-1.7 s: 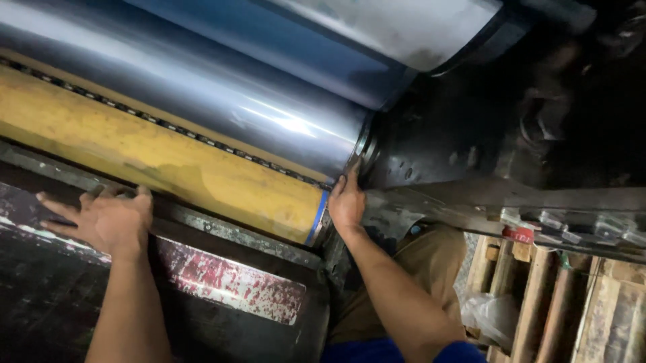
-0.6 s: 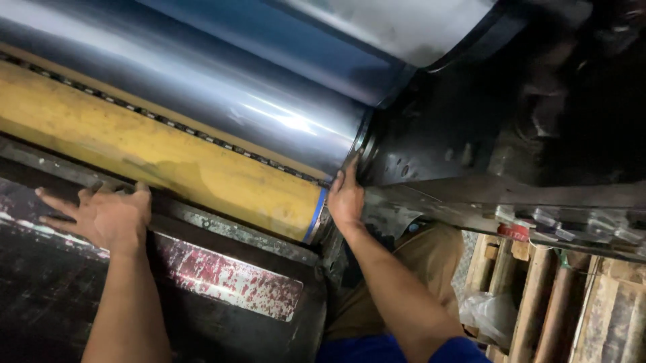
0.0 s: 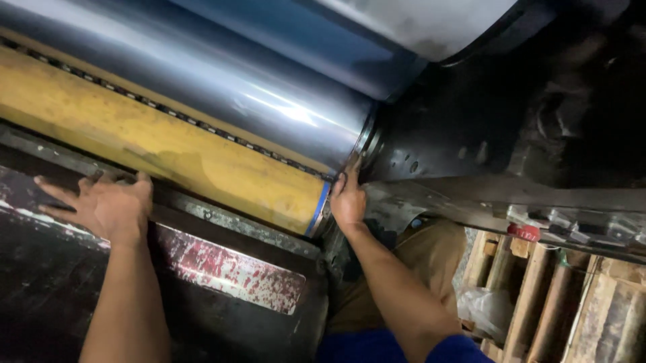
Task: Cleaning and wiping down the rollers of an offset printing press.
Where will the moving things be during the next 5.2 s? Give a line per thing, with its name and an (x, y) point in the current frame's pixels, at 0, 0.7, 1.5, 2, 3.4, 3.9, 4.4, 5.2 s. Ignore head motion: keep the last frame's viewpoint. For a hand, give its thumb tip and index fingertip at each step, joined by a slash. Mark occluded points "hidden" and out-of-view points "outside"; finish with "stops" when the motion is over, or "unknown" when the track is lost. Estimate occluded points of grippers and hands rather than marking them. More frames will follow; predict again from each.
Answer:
right hand: (341, 178)/(359, 157) (339, 175)/(358, 155) (343, 172)/(363, 153) (342, 173)/(363, 154) (338, 182)/(345, 172) (336, 182)/(347, 172) (337, 176)/(346, 171) (344, 168)/(353, 164)

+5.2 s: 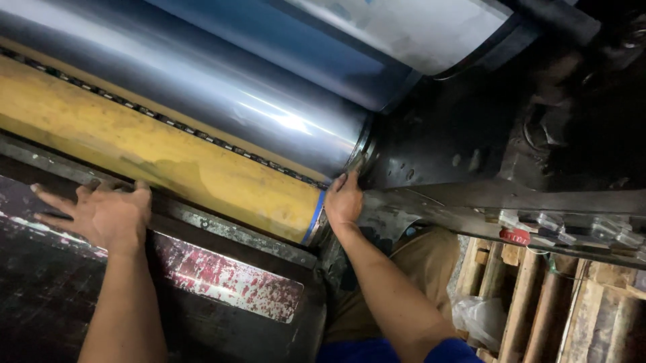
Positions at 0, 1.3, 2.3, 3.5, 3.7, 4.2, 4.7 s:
right hand: (341, 175)/(349, 170) (339, 163)/(358, 151) (340, 166)/(352, 155) (344, 168)/(360, 154) (343, 166)/(353, 157) (342, 174)/(363, 156) (340, 168)/(348, 160)

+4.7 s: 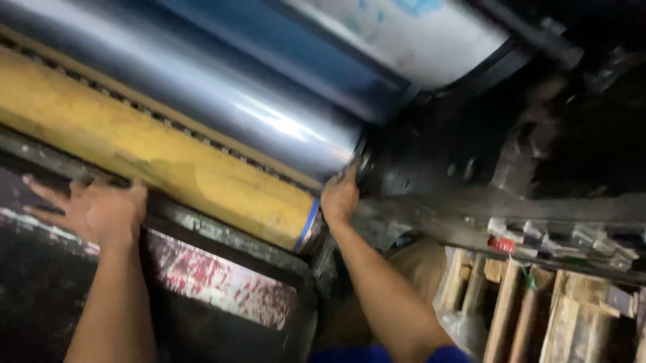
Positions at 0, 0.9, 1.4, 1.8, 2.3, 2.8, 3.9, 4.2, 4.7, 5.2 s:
small thin metal scraper: (350, 169) (350, 170) (353, 187) (350, 172) (350, 172) (349, 173) (349, 170) (350, 171) hidden hidden
right hand: (338, 172)/(346, 165) (338, 177)/(352, 164) (342, 189)/(363, 174) (338, 180)/(357, 164) (338, 183)/(357, 168) (337, 182)/(355, 165) (338, 178)/(358, 163) (339, 180)/(356, 164) (329, 207)/(346, 179) (330, 207)/(347, 179)

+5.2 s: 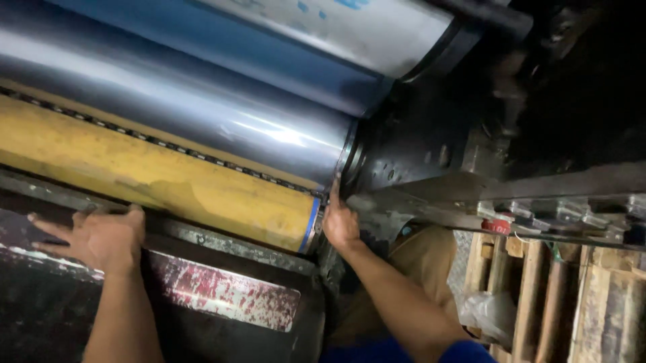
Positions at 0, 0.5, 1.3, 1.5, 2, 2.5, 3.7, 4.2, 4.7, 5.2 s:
right hand: (329, 208)/(341, 178) (333, 206)/(342, 175) (331, 206)/(344, 171) (329, 199)/(341, 167) (327, 197)/(343, 163) (327, 196)/(343, 163) (334, 165)/(342, 151) (334, 172)/(345, 156) (333, 176)/(354, 152) (325, 172)/(345, 147)

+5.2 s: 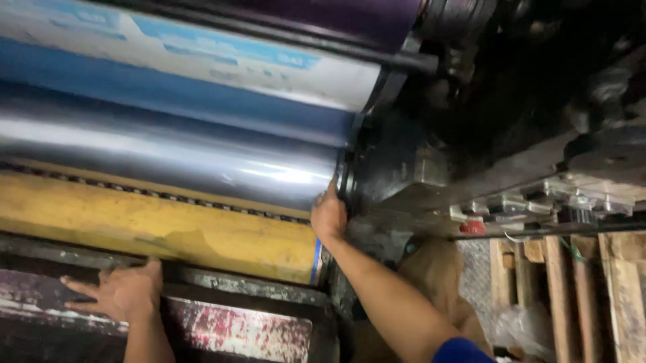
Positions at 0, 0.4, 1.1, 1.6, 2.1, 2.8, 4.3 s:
dark cleaning rag: (376, 266) (376, 266) (376, 266) (380, 281) (323, 176) (332, 173) (319, 247)
left hand: (147, 260)/(121, 274) (146, 262)/(117, 277) (330, 280)/(333, 271) (369, 290)/(372, 272) (326, 206)/(336, 174) (333, 199)/(337, 165) (326, 266)/(328, 237)
right hand: (319, 198)/(335, 173) (323, 198)/(337, 178) (412, 270)/(411, 263) stops

